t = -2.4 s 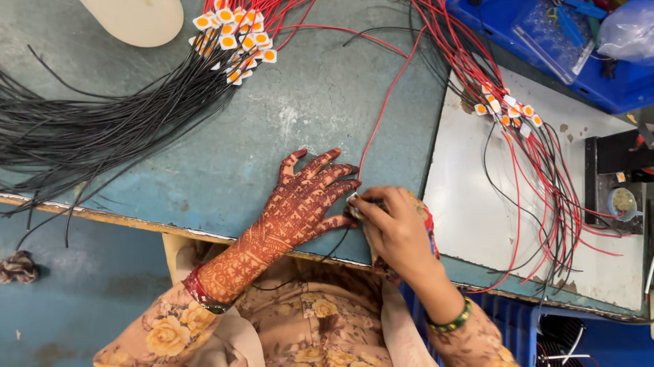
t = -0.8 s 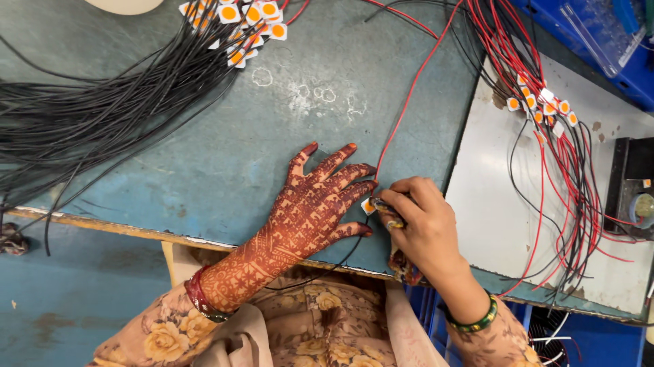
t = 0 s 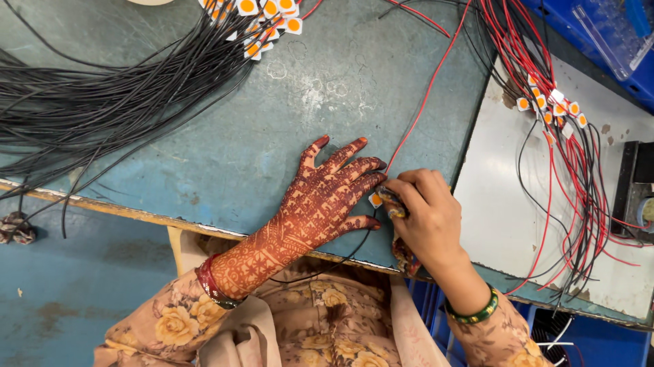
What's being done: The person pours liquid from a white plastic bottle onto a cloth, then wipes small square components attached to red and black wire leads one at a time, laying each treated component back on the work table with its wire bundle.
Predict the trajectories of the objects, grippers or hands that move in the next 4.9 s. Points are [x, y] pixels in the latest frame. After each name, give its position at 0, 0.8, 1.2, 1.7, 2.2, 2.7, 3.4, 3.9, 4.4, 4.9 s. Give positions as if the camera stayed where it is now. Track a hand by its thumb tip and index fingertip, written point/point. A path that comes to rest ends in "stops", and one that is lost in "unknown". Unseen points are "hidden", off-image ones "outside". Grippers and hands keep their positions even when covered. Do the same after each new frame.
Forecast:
multicoloured patterned cloth: [403, 243] [408, 249] [406, 247] [426, 250] [402, 239] [407, 233] [406, 232] [392, 245] [397, 252] [390, 252]
square LED chip with red and black leads: [375, 200] [376, 200] [376, 200] [376, 203] [359, 199] [356, 196] [361, 199] [365, 201] stops
left hand: [372, 226]/[377, 175] [373, 226]/[376, 174] [372, 228]/[377, 174] [372, 219]/[362, 191] [360, 213]/[355, 177] [358, 202]/[344, 184] [362, 197]/[363, 183] [365, 214]/[360, 181] [366, 212]/[353, 182] [363, 208]/[354, 186]
right hand: [391, 200]/[392, 183] [391, 200]/[390, 186] [393, 200]/[390, 186] [399, 196]/[393, 186] [377, 190]/[377, 183] [407, 191]/[401, 178] [404, 192]/[407, 184] [380, 202]/[387, 195] [386, 201]/[391, 196] [377, 208]/[382, 200]

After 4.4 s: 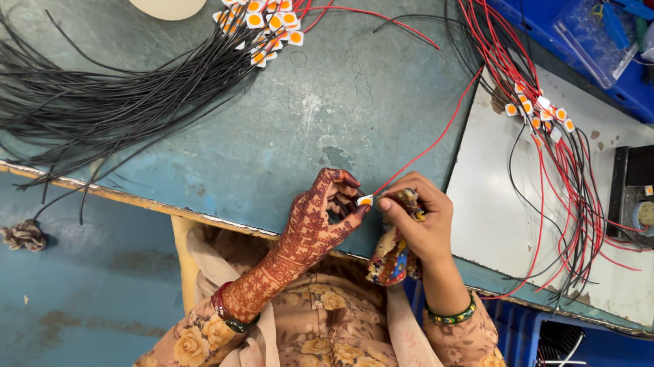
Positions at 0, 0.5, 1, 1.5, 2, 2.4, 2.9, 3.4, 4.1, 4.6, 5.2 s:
multicoloured patterned cloth: [393, 250] [387, 251] [399, 246] [390, 246] [381, 252] [383, 252] [375, 252] [394, 247] [386, 249] [380, 251] [407, 223]
square LED chip with red and black leads: [365, 202] [365, 200] [370, 195] [369, 194] [371, 195] [369, 195] [369, 197] [367, 193] [370, 200] [369, 200] [370, 185]
left hand: [364, 211]/[351, 182] [360, 206]/[352, 185] [358, 202]/[361, 181] [357, 197]/[357, 178] [361, 208]/[358, 186] [357, 201]/[350, 184] [361, 204]/[355, 188] [354, 194]/[346, 179] [360, 209]/[357, 190] [359, 207]/[356, 190] [363, 212]/[359, 174]
right hand: [382, 200]/[387, 196] [374, 208]/[379, 200] [388, 200]/[393, 193] [388, 196]/[392, 188] [375, 205]/[382, 197] [383, 204]/[393, 200] [370, 208]/[379, 199] [399, 193]/[408, 190] [387, 198]/[395, 192] [382, 199]/[393, 196] [446, 188]/[451, 200]

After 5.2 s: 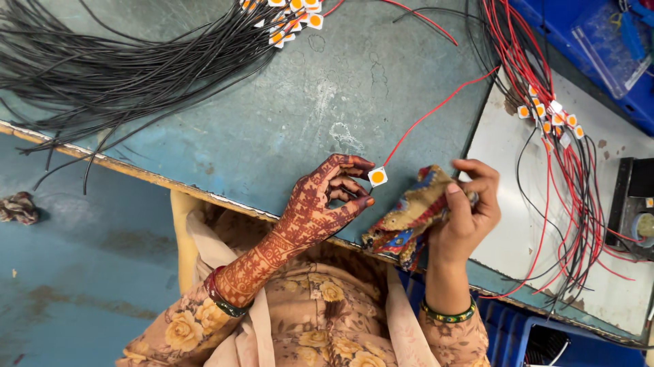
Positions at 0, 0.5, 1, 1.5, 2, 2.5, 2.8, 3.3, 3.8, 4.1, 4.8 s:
multicoloured patterned cloth: [411, 217] [384, 216] [362, 221] [364, 218] [364, 217] [381, 215] [374, 222] [396, 289] [485, 276] [483, 264] [487, 247]
square LED chip with red and black leads: [377, 176] [378, 177] [375, 174] [371, 176] [374, 176] [370, 174] [368, 168] [493, 144] hidden hidden hidden
left hand: [368, 203]/[367, 165] [367, 203]/[375, 166] [362, 190]/[371, 164] [361, 194]/[373, 163] [361, 192]/[367, 153] [353, 185]/[360, 150] [357, 180]/[362, 148] [504, 158]/[519, 133] [610, 62]/[596, 16] [542, 63]/[520, 32] [547, 98]/[585, 43]
right hand: [452, 184]/[456, 197] [408, 188]/[417, 182] [388, 199]/[380, 188] [388, 189]/[379, 180] [383, 196]/[375, 188] [404, 190]/[395, 184] [412, 218]/[401, 209] [412, 289]/[407, 284] [526, 257]/[528, 245] [536, 259]/[543, 251] [535, 246]/[546, 237]

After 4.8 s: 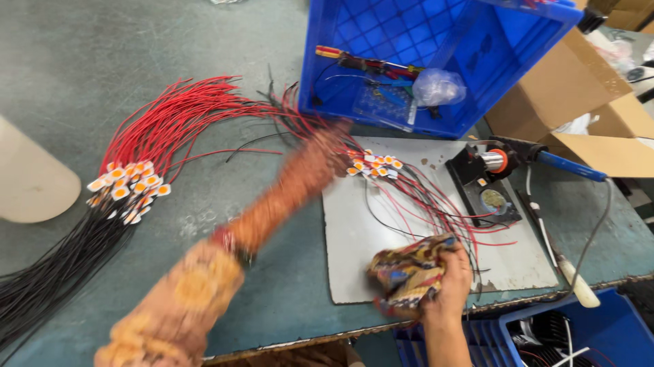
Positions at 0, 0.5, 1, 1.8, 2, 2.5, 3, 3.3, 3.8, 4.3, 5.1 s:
multicoloured patterned cloth: [411, 273] [342, 265] [264, 290] [324, 247] [355, 253] [313, 239] [296, 253] [292, 259] [294, 247] [289, 253] [284, 262]
left hand: [356, 152]/[353, 114] [345, 348]/[340, 297] [262, 338]/[263, 311] [98, 179]/[85, 179] [110, 199]/[104, 198] [218, 300]/[212, 283] [229, 305]/[225, 292] [230, 309]/[226, 295] [230, 305]/[225, 298] [231, 314]/[229, 298] [233, 310]/[229, 301]
right hand: [441, 251]/[444, 240] [370, 229]/[365, 227] [275, 285]/[276, 260] [349, 210]/[350, 202] [381, 226]/[385, 204] [328, 227]/[306, 214] [243, 264]/[240, 253] [251, 264]/[243, 255] [275, 220]/[270, 216] [255, 268]/[239, 257] [243, 265]/[244, 250]

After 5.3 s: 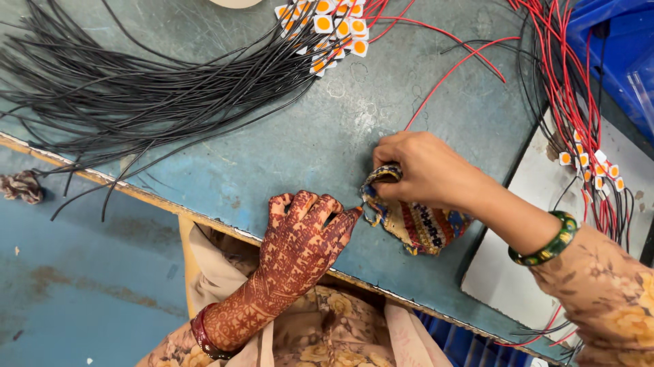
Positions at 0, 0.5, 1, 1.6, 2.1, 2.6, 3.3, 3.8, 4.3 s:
multicoloured patterned cloth: [417, 216] [443, 208] [436, 215] [438, 218] [432, 217] [421, 214] [431, 214] [440, 211] [436, 229]
square LED chip with red and black leads: hidden [370, 191] [367, 192] hidden hidden [372, 186] [369, 181] [369, 182] [393, 211]
left hand: [347, 230]/[354, 213] [349, 228]/[357, 209] [352, 227]/[359, 207] [350, 224]/[357, 208] [351, 223]/[353, 208] [351, 221]/[357, 204] [354, 220]/[358, 203] [358, 223]/[361, 202] [391, 207]/[401, 188]
right hand: [381, 190]/[387, 173] [451, 180]/[441, 168] [381, 181]/[392, 168] [379, 195]/[399, 188] [370, 193]/[398, 186] [393, 183]/[412, 174] [379, 192]/[397, 178] [433, 179]/[439, 170] [444, 214]/[447, 206]

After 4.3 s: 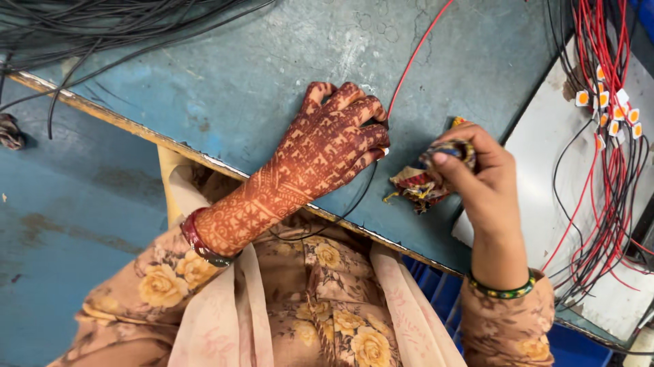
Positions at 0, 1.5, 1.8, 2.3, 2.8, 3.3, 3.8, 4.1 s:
multicoloured patterned cloth: [429, 173] [463, 153] [461, 149] [461, 149] [467, 143] [470, 133] [455, 133] [476, 147]
left hand: [381, 146]/[394, 125] [377, 156]/[381, 152] [378, 156]/[384, 154] [382, 152]/[386, 148] [380, 151]/[386, 147] [380, 146]/[385, 142] [378, 153]/[387, 143] [378, 170]/[387, 137]
right hand: [439, 157]/[443, 148] [411, 177]/[403, 172] [414, 179]/[404, 172] [417, 179]/[407, 172] [417, 168]/[409, 161] [413, 165]/[402, 162] [429, 153]/[423, 153] [421, 163]/[418, 163]

